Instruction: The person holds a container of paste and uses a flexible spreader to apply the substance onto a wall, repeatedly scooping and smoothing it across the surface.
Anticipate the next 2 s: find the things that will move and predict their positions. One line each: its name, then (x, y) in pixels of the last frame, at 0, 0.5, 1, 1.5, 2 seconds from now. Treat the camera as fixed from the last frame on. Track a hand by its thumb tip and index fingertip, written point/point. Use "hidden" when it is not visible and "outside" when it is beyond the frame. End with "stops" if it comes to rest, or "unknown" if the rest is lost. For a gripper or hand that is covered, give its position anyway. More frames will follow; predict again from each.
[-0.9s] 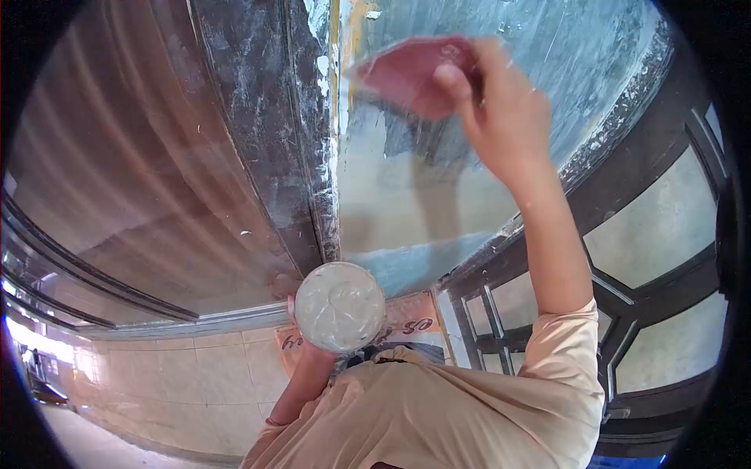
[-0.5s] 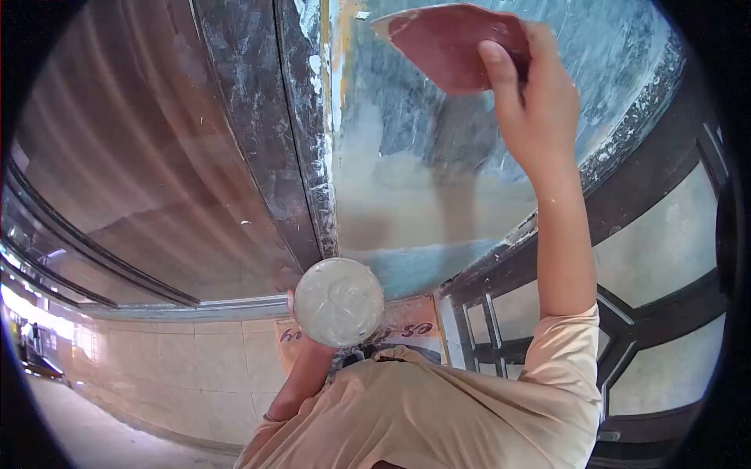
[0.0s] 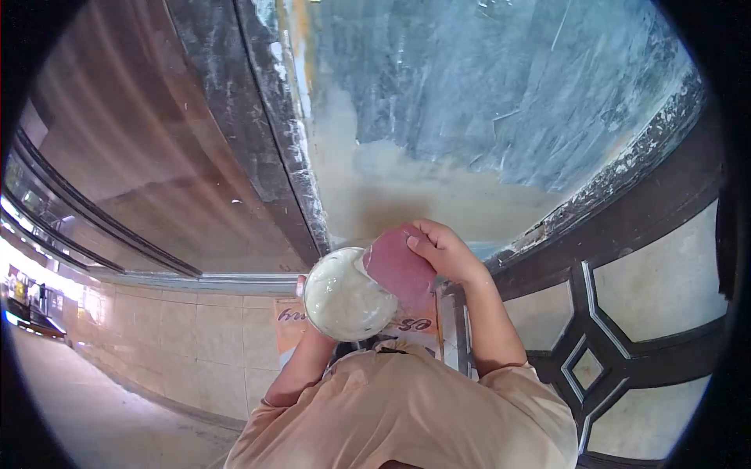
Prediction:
round container of white paste: (350, 294) (392, 299) (416, 300) (401, 306) (376, 300)
red flexible spreader: (401, 264) (451, 247) (466, 257) (463, 253) (429, 269)
left hand: (289, 278)/(335, 256) (334, 281)/(378, 261) (351, 283)/(403, 259) (340, 293)/(385, 267) (317, 284)/(365, 262)
right hand: (408, 240)/(400, 238) (460, 225)/(454, 222) (472, 235)/(461, 229) (465, 233)/(452, 231) (430, 251)/(423, 239)

